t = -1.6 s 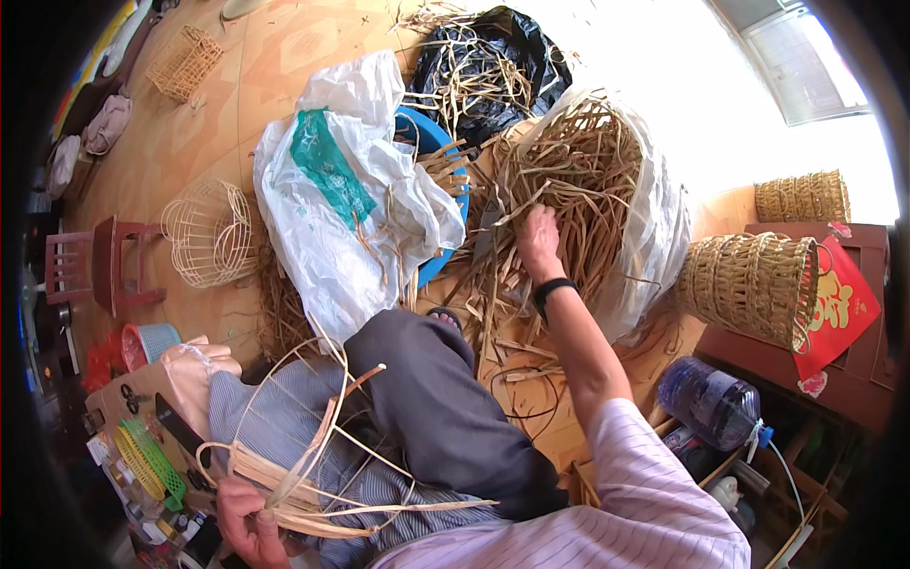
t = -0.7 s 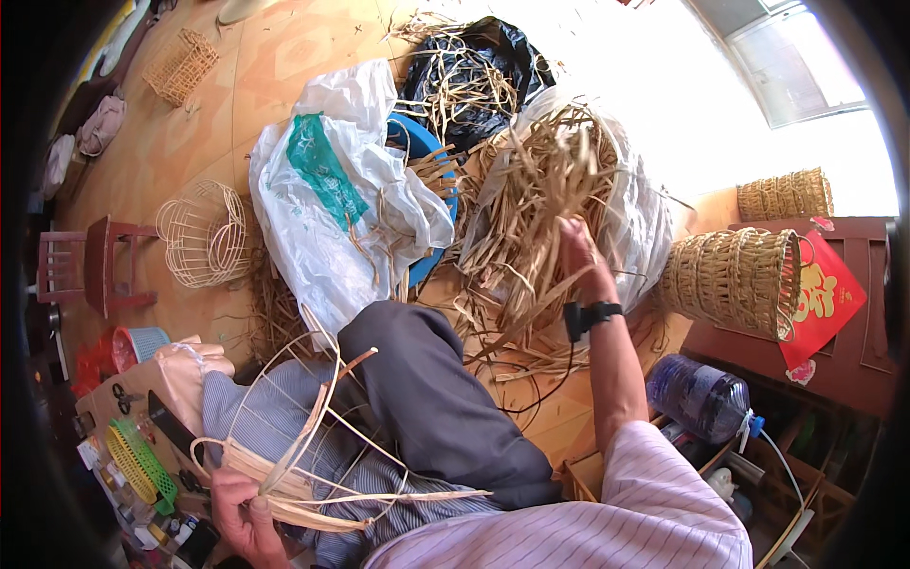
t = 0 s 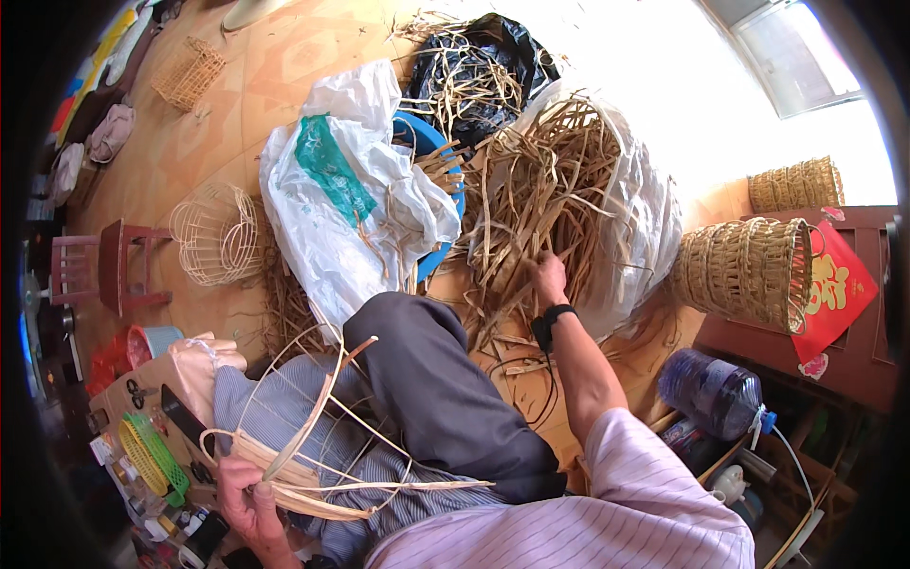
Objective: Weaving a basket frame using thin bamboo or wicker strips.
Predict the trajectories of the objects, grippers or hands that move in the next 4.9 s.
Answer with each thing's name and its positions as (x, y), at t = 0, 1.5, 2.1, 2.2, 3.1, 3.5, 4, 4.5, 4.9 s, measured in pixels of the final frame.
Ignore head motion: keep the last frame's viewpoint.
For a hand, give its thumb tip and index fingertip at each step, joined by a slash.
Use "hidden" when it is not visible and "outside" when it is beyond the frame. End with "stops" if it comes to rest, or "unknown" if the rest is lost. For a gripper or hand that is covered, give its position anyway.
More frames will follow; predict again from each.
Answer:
partly woven wire basket frame: (313, 430) (305, 475) (307, 476) (304, 478) (297, 473) (298, 469) (303, 464) (303, 464) (305, 456)
long dried weaving strip: hidden (482, 351) (384, 442) (452, 456) (408, 447) (392, 430) (376, 445) (366, 457) (369, 447)
bundle of dried strips: (540, 206) (420, 464) stops
left hand: (267, 481)/(261, 480) (284, 472)/(284, 471) (293, 476)/(293, 475) (301, 483)/(300, 481) (295, 472)/(294, 461) (303, 472)/(297, 458) (298, 465)/(295, 453) (286, 470)/(288, 462) (308, 472)/(295, 459)
right hand: (534, 259)/(538, 257) (520, 395)/(499, 384) (397, 449)/(385, 448) (374, 479)/(372, 470) (323, 477)/(307, 472) (320, 473)/(312, 470) (361, 482)/(357, 481) (287, 432)/(291, 418) (305, 426)/(301, 409)

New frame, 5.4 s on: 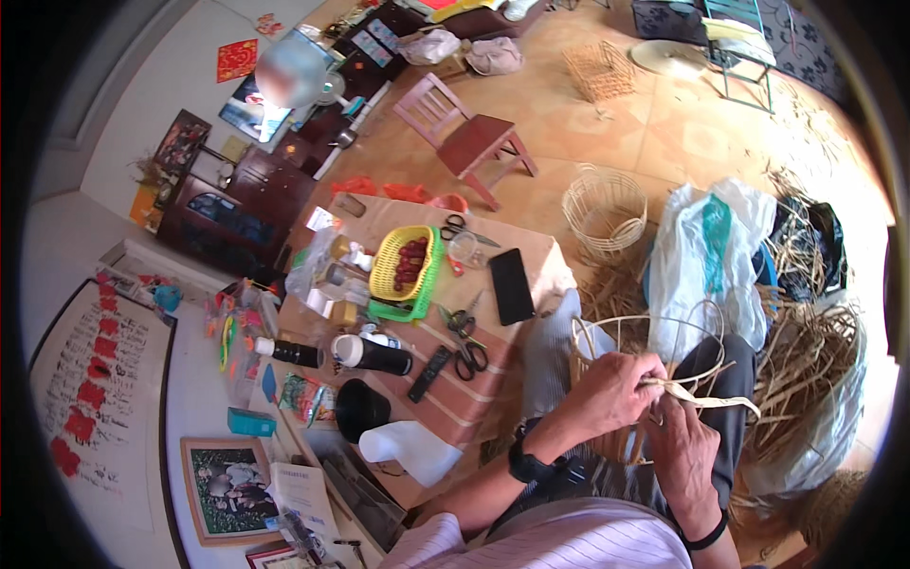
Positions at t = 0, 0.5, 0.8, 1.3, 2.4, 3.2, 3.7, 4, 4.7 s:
long dried weaving strip: (704, 401) (697, 395) (696, 407) (699, 412) (673, 326) (659, 394) (699, 421) (708, 412) (739, 328)
left hand: (658, 385)/(653, 377) (655, 379)/(652, 368) (651, 383)/(647, 371) (664, 388)/(660, 377) (652, 379)/(640, 356) (645, 401)/(659, 375) (657, 387)/(647, 375) (657, 389)/(649, 372) (659, 373)/(645, 367)
right hand: (649, 425)/(661, 400) (656, 418)/(660, 421) (663, 418)/(662, 433) (698, 348)/(700, 360) (664, 349)/(674, 344) (678, 399)/(669, 433) (668, 414)/(672, 401) (640, 432)/(652, 427) (641, 440)/(652, 429)

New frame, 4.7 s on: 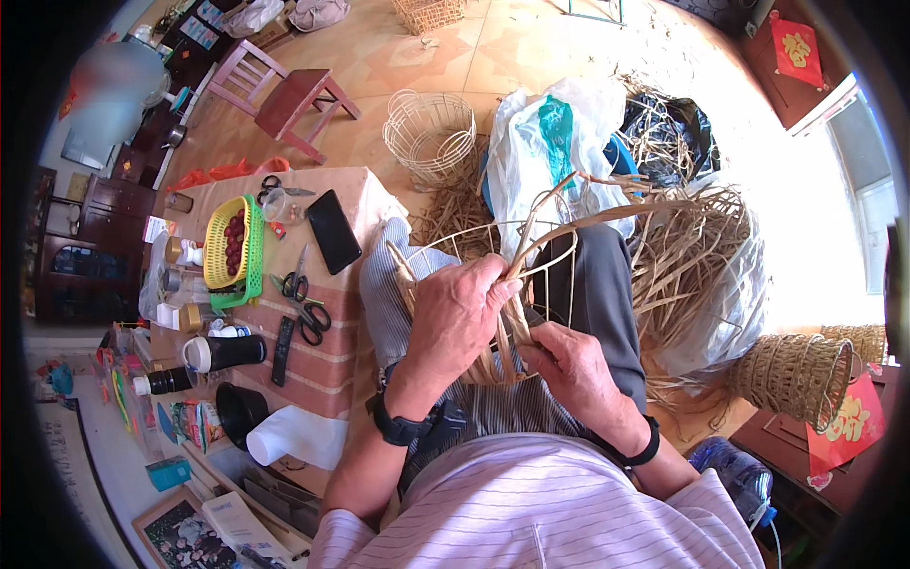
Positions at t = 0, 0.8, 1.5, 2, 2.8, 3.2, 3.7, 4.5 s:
long dried weaving strip: (604, 216) (605, 215) (578, 154) (572, 157) (606, 256) (588, 221) (586, 217) (534, 286)
left hand: (517, 283)/(500, 280) (518, 275)/(501, 270) (509, 241)/(492, 241) (511, 241)/(489, 244) (517, 273)/(507, 260) (506, 272)/(512, 256) (524, 290)/(520, 278) (524, 319)/(501, 288)
right hand: (524, 360)/(532, 345) (520, 357)/(533, 350) (531, 366)/(515, 335) (519, 382)/(515, 399) (535, 379)/(544, 409) (506, 279)/(517, 286) (533, 279)/(543, 272) (517, 271)/(533, 256)

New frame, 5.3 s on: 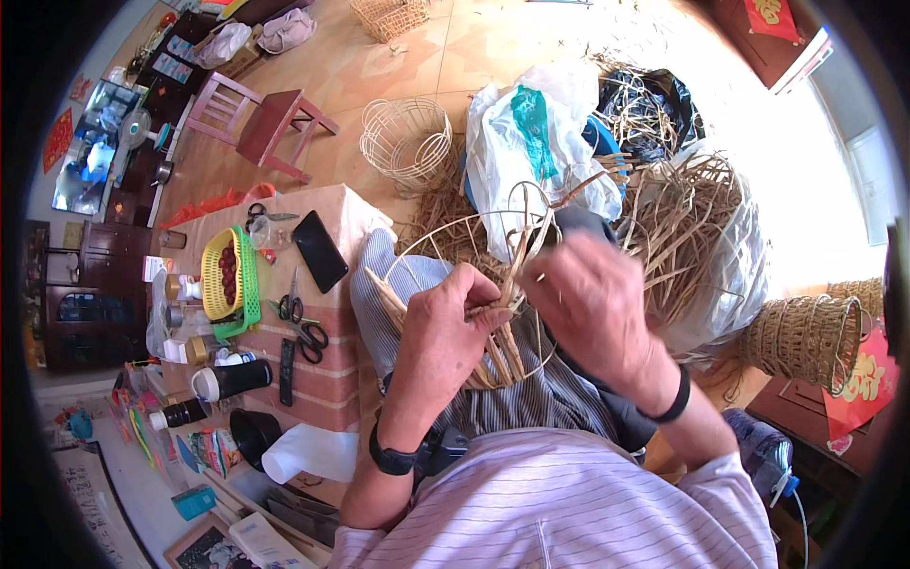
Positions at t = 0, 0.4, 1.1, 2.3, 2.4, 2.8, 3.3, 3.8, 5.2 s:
partly woven wire basket frame: (469, 302) (473, 297) (476, 283) (476, 278) (477, 278) (471, 281) (473, 281) (471, 283) (474, 290)
long dried weaving strip: (518, 263) (519, 291) (516, 305) (511, 339) (512, 339) (507, 344) (504, 343) (502, 347) (516, 317)
left hand: (501, 313)/(487, 296) (493, 327)/(485, 291) (484, 323)/(472, 309) (456, 329)/(442, 321) (454, 330)/(440, 321) (447, 335)/(428, 324) (445, 336)/(426, 322) (441, 336)/(424, 323) (472, 303)/(463, 287)
right hand: (523, 279)/(537, 273) (513, 356)/(518, 340) (511, 356)/(527, 357) (618, 266)/(619, 256) (619, 264)/(622, 252) (622, 272)/(626, 270) (630, 322)/(637, 308) (589, 292)/(587, 285) (584, 304)/(580, 289)

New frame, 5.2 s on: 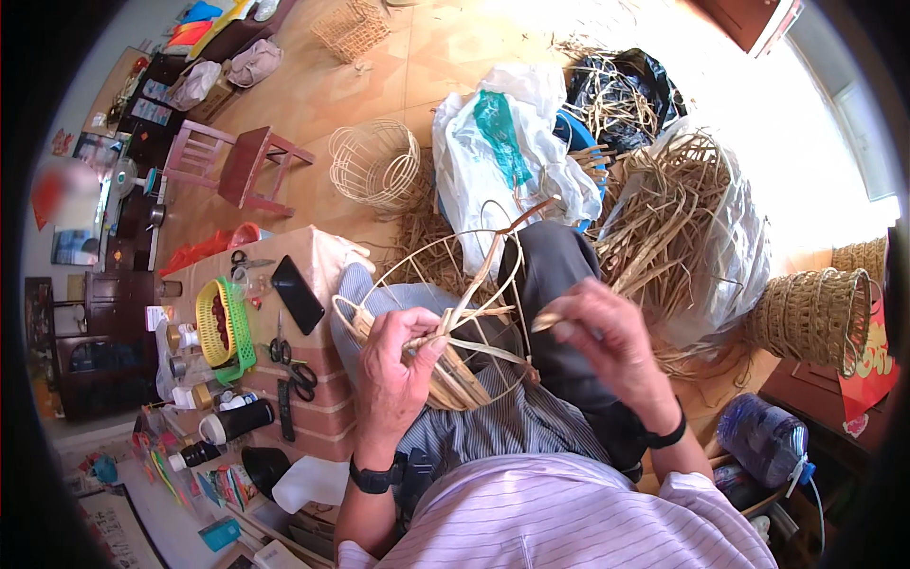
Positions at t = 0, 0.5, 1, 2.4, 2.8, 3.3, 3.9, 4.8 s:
partly woven wire basket frame: (441, 324) (442, 319) (453, 317) stops
long dried weaving strip: (486, 349) (458, 342) (477, 357) (473, 365) (470, 368) (462, 372) stops
short pale dried strip: (546, 320) (587, 315) (688, 329) hidden hidden hidden hidden hidden
thin dried strip: hidden hidden hidden hidden hidden hidden (662, 273) (596, 305)
left hand: (439, 338)/(429, 322) (435, 339)/(424, 321) (427, 340)/(407, 325) (415, 345)/(394, 332) (416, 346)/(393, 337) (409, 353)/(386, 338) (414, 348)/(389, 337) (406, 355)/(380, 340)
right hand: (557, 331)/(550, 317) (478, 343)/(469, 328) (638, 326)/(635, 323) (669, 320)/(672, 316) (673, 303)/(675, 298) (664, 277)/(662, 273) (657, 289)/(651, 292) (638, 297)/(641, 295)

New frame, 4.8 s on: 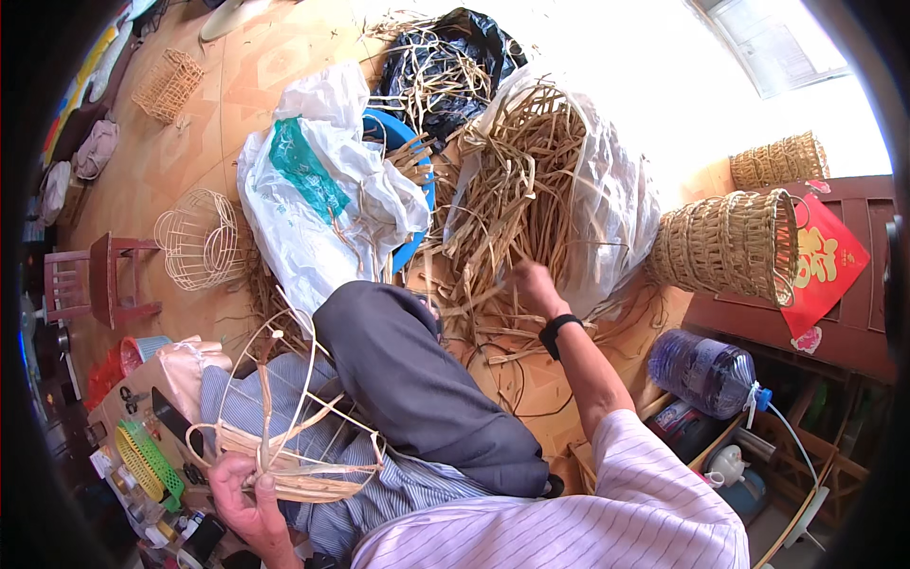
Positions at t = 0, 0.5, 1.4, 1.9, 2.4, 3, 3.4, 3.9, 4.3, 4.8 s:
thin dried strip: hidden hidden (555, 266) (534, 262) (541, 344) (522, 363) hidden hidden hidden hidden
bundle of dried strips: (515, 188) (515, 188) (515, 188) (515, 188) (514, 206) (506, 213) (512, 223) (485, 186) (521, 208) (530, 203)
translucent white plastic bag: (614, 196) (614, 196) (614, 196) (614, 196) (615, 222) (609, 237) (618, 235) (605, 217) stops
right hand: (512, 279)/(515, 275) (534, 261)/(537, 263) (548, 276)/(545, 273) (524, 284)/(525, 294) (529, 381)/(531, 386) (526, 368)/(529, 368) (523, 276)/(527, 254) (495, 207)/(512, 202) (570, 223)/(565, 217) (608, 197)/(620, 205)

